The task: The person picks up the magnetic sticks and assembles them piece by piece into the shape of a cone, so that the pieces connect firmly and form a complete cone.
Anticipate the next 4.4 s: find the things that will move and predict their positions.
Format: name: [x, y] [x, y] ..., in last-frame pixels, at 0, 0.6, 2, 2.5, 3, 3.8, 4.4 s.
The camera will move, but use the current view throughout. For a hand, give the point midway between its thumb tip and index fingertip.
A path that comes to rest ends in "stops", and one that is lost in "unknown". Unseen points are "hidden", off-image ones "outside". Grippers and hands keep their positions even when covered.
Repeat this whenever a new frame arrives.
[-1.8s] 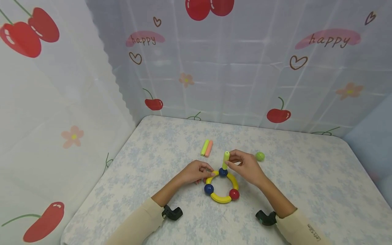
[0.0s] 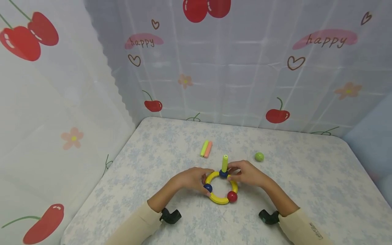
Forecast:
yellow magnetic ring with red and blue balls: [221, 187] [218, 187] [213, 188] stops
lime green magnetic stick: [225, 164] [232, 169] [226, 191] stops
left hand: [214, 183] [209, 179] [211, 174] stops
right hand: [227, 175] [236, 179] [234, 193] [231, 162] [220, 150] [213, 149] [216, 149]

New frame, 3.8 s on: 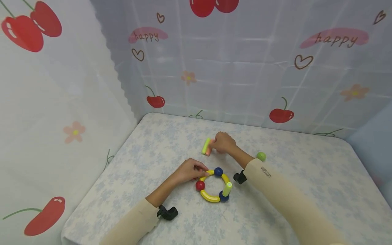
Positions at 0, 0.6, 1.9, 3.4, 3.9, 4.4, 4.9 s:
salmon pink magnetic stick: [209, 148] [214, 148] [219, 149] [221, 163] [221, 164] [222, 164] [225, 165]
left hand: [210, 173] [210, 173] [211, 174] [211, 174] [211, 174] [209, 182] [206, 177]
right hand: [215, 147] [218, 147] [219, 151] [222, 164] [221, 166] [223, 171] [226, 172]

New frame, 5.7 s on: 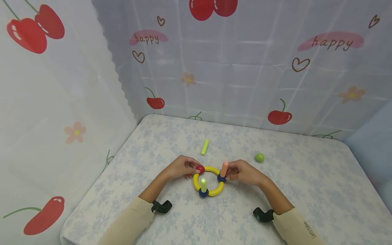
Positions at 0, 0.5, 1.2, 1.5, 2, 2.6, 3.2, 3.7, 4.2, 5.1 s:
lime green magnetic stick: [203, 185] [195, 183] [192, 180] stops
salmon pink magnetic stick: [224, 169] [222, 177] [219, 185] stops
lime green magnetic stick: [205, 147] [205, 147] [205, 147] [205, 147] [205, 147] [205, 147] [207, 148] [209, 150] [212, 150] [212, 156]
right hand: [226, 177] [223, 182] [223, 188] [224, 173] [216, 154] [208, 147] [210, 150] [212, 153] [214, 153] [212, 159]

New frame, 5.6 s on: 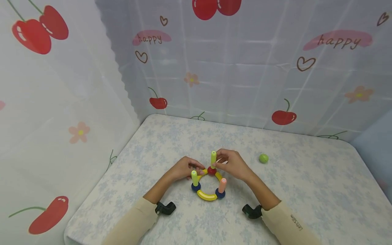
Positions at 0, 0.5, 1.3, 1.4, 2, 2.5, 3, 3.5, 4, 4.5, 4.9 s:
green magnetic ball: [263, 159] [263, 159] [263, 159] [263, 159] [263, 158] [259, 155] [249, 148] [239, 147] [227, 149] [215, 153] [213, 153]
right hand: [214, 162] [216, 163] [256, 147] [260, 149] [263, 158] [258, 154] [250, 148] [241, 147] [228, 149] [216, 153] [215, 152]

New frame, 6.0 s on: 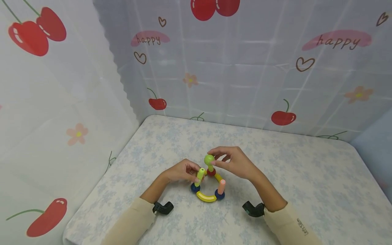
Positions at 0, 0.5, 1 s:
right hand: [211, 159] [208, 164] [222, 181]

